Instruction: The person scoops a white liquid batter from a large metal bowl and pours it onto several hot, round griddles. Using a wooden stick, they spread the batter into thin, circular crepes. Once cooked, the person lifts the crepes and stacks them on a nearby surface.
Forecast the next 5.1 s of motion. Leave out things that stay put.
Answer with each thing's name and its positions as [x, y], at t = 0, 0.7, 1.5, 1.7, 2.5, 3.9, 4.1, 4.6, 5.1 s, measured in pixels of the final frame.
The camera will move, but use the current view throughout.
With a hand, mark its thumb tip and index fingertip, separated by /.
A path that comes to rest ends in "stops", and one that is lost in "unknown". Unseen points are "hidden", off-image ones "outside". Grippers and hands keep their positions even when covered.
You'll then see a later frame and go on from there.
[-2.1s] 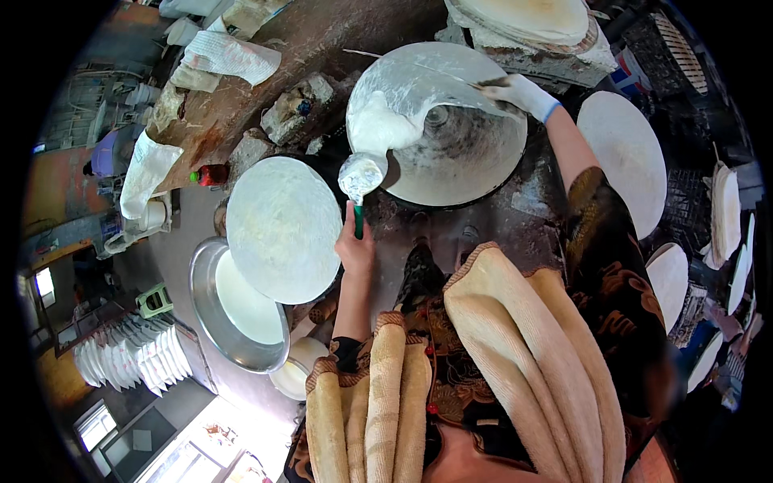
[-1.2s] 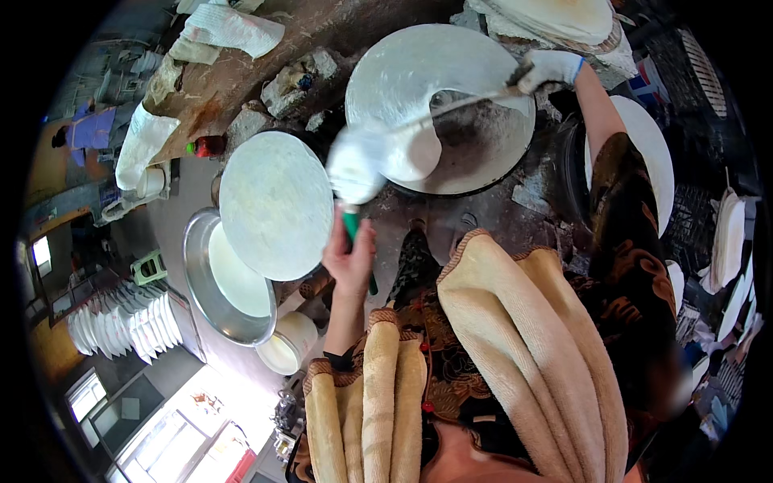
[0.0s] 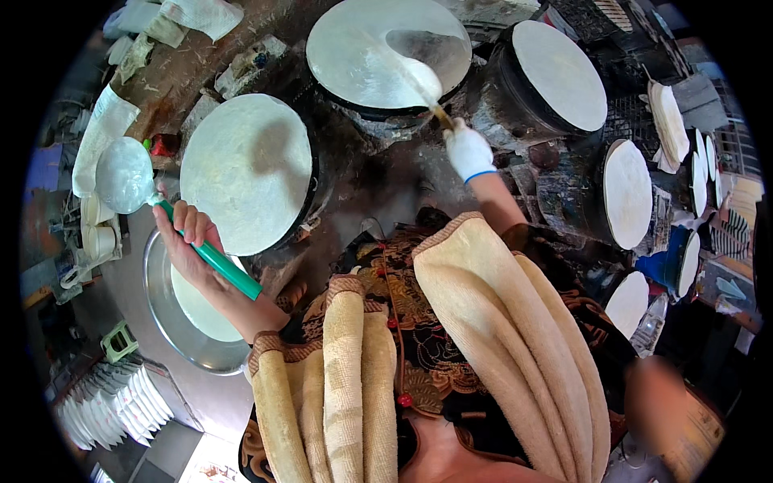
metal ladle with green handle: [147, 196] [190, 134] [238, 94] [252, 82] [332, 101] [350, 42] [339, 44] [381, 84] [454, 147]
long flat wooden spreader stick: [417, 85] [436, 53] [459, 82] [451, 30] [434, 54] [428, 62] [405, 86] [471, 81] [433, 156]
left hand: [154, 206]/[168, 188] [197, 153]/[210, 132] [234, 122]/[250, 103] [250, 111]/[268, 94] [330, 108]/[342, 109] [349, 50]/[358, 52] [346, 49]/[354, 53] [377, 98]/[384, 107] [443, 163]/[446, 156]
right hand: [449, 130]/[458, 128] [472, 96]/[477, 96] [487, 125]/[492, 121] [475, 77]/[482, 73] [443, 96]/[435, 97] [455, 95]/[447, 91] [442, 142]/[441, 130] [480, 152]/[469, 152] [482, 193]/[484, 178]

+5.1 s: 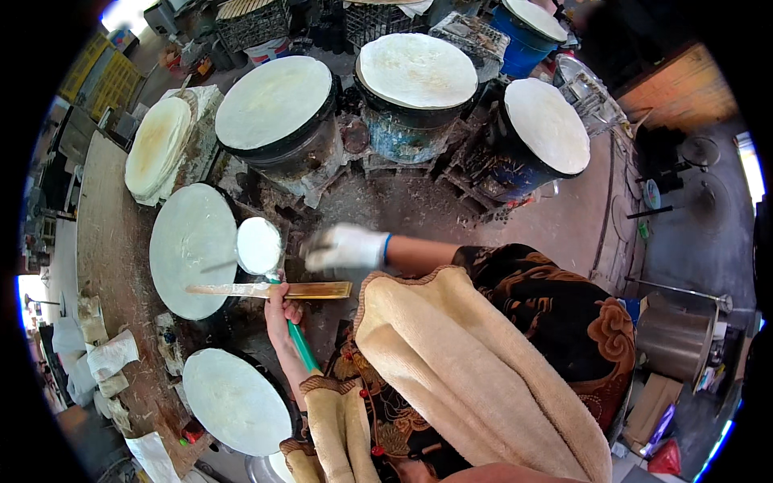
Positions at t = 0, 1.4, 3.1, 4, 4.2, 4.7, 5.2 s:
metal ladle with green handle: [268, 268] [262, 300] [170, 306] [206, 138] [295, 70] [434, 78] [440, 53]
long flat wooden spreader stick: [268, 290] [265, 321] [180, 321] [316, 39] [416, 74] [466, 88] [466, 109]
thin round crepe: [417, 70] [348, 41] [149, 155] [152, 144] stops
left hand: [275, 286]/[276, 275] [283, 300]/[281, 294] [182, 312]/[181, 304] [200, 161]/[216, 147] [281, 87]/[301, 82] [426, 81]/[432, 87] [426, 58]/[432, 53]
right hand: [309, 266]/[308, 248] outside [172, 153]/[176, 154] [322, 110]/[315, 106] [423, 119]/[409, 137] [476, 124]/[459, 134] [462, 148]/[465, 151]

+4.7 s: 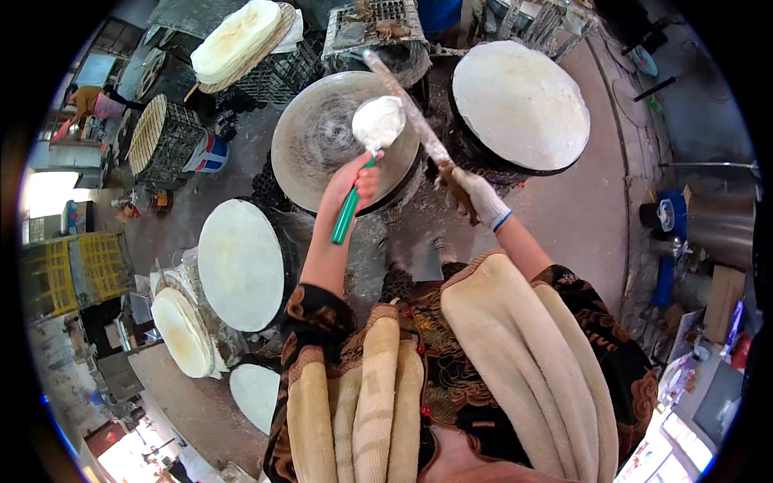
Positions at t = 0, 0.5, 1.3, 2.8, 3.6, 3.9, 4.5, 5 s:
metal ladle with green handle: [374, 142] [360, 84] [331, 100] [279, 186] [318, 221] [339, 227] [298, 232] [214, 339]
long flat wooden spreader stick: [417, 121] [431, 140] [378, 122] [364, 130] [333, 154] [318, 134] [358, 147] [372, 159]
left hand: [368, 154]/[380, 156] [350, 102]/[352, 89] [314, 124]/[322, 102] [289, 217]/[273, 196] [335, 248]/[313, 233] [355, 256]/[334, 236] [322, 252]/[302, 238] [231, 349]/[226, 324]
right hand: [453, 168]/[440, 183] [452, 202]/[456, 192] [382, 186]/[393, 178] [403, 133]/[402, 134] [390, 119]/[391, 121] [375, 110]/[376, 110] [388, 102]/[391, 104] [423, 91]/[426, 88]

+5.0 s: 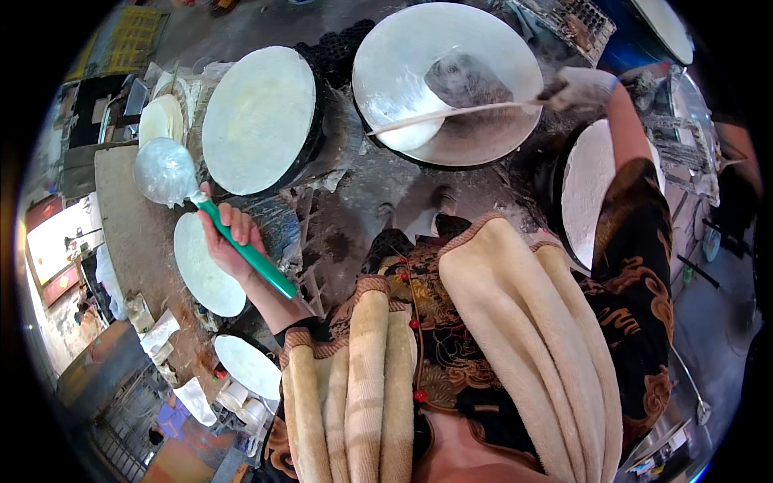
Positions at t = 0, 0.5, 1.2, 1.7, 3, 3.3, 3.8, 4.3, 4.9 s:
metal ladle with green handle: [187, 193] [179, 189] [164, 224] [180, 202] [234, 158] [239, 159] [280, 149] [292, 152] [327, 138]
long flat wooden spreader stick: [459, 112] [392, 121] [390, 107] [397, 99] [516, 94] [525, 118] [488, 100] [475, 81] [504, 88]
left hand: [199, 213]/[208, 181] [184, 204]/[193, 182] [172, 237]/[176, 214] [192, 220]/[198, 195] [235, 189]/[251, 158] [242, 184]/[259, 154] [269, 174]/[288, 153] [293, 170]/[312, 160] [322, 153]/[335, 153]
right hand: [557, 107]/[560, 105] [412, 191]/[419, 184] [414, 175]/[426, 167] [433, 169]/[444, 164] [528, 166]/[535, 164] [531, 189]/[537, 189] [473, 144]/[475, 135] [484, 150]/[484, 140] [508, 144]/[508, 133]

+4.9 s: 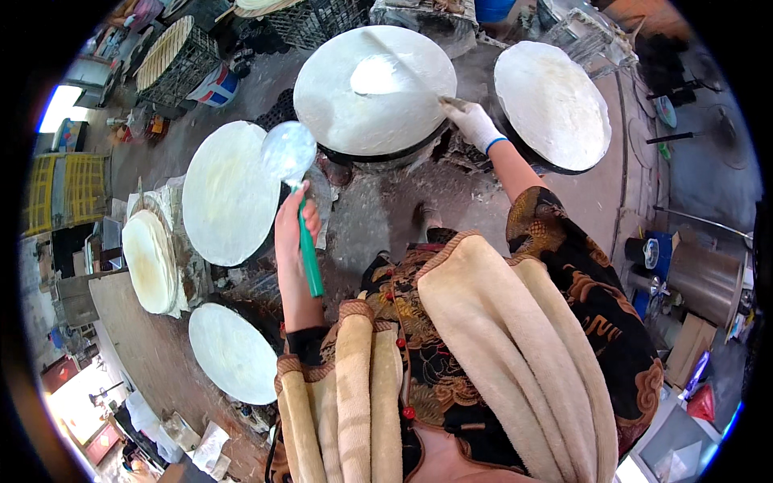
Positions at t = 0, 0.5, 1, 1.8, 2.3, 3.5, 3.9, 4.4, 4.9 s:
metal ladle with green handle: [294, 176] [328, 114] [324, 119] [367, 174] [369, 237] [369, 252] [366, 299] [377, 372] [342, 423]
long flat wooden spreader stick: [411, 72] [399, 127] [365, 124] [335, 165] [374, 266] [374, 281] [373, 321] [386, 389] [357, 429]
thin round crepe: [552, 105] [552, 105] [552, 105] [552, 105] [552, 105] [556, 103] [570, 47] [442, 74] [270, 133]
left hand: [294, 190]/[306, 187] [340, 120]/[341, 126] [331, 121]/[335, 128] [359, 188]/[373, 183] [384, 255]/[381, 236] [384, 274]/[379, 250] [387, 311]/[378, 291] [402, 372]/[389, 357] [361, 421]/[350, 410]
right hand: [439, 112]/[436, 107] [416, 169]/[414, 162] [402, 160]/[400, 157] [395, 217]/[392, 206] [480, 155]/[479, 150] [535, 144]/[539, 131] [593, 61]/[597, 50] outside [156, 163]/[150, 140]

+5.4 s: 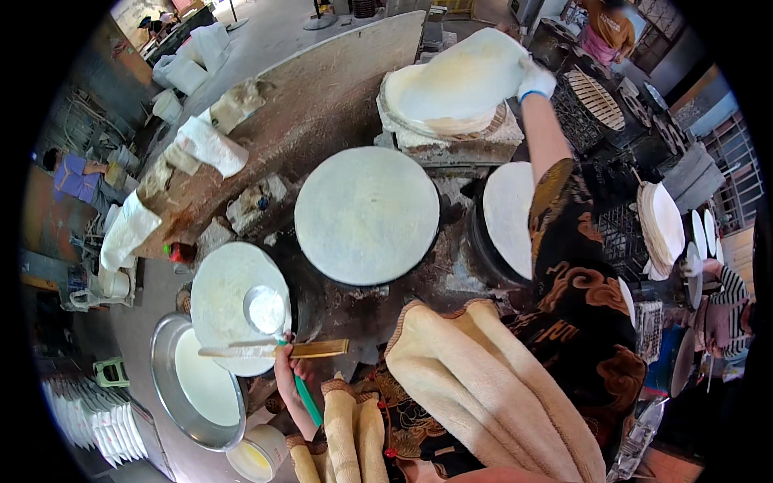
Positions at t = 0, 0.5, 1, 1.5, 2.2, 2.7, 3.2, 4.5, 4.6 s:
metal ladle with green handle: [274, 331] [279, 286] [277, 297] [252, 333] [234, 405] [244, 401] [133, 407] [246, 343] [256, 342]
long flat wooden spreader stick: [275, 351] [279, 311] [278, 323] [255, 355] [236, 399] [244, 404] [167, 407] [474, 350] [486, 364]
thin round crepe: [465, 76] [442, 99] [437, 103] [425, 105] stops
left hand: [285, 344]/[287, 331] [285, 310]/[287, 322] [282, 317]/[285, 329] [273, 341]/[277, 347] [238, 411]/[244, 414] [250, 400]/[253, 403] [142, 410]/[146, 411] [247, 357]/[256, 354] [256, 357]/[266, 354]
right hand: [516, 59]/[527, 71] [478, 116]/[482, 124] [492, 117]/[500, 118] [348, 277]/[337, 270] [242, 391]/[252, 385] [255, 401]/[266, 398] [193, 412]/[197, 411] [480, 423]/[483, 413] [476, 430]/[475, 423]

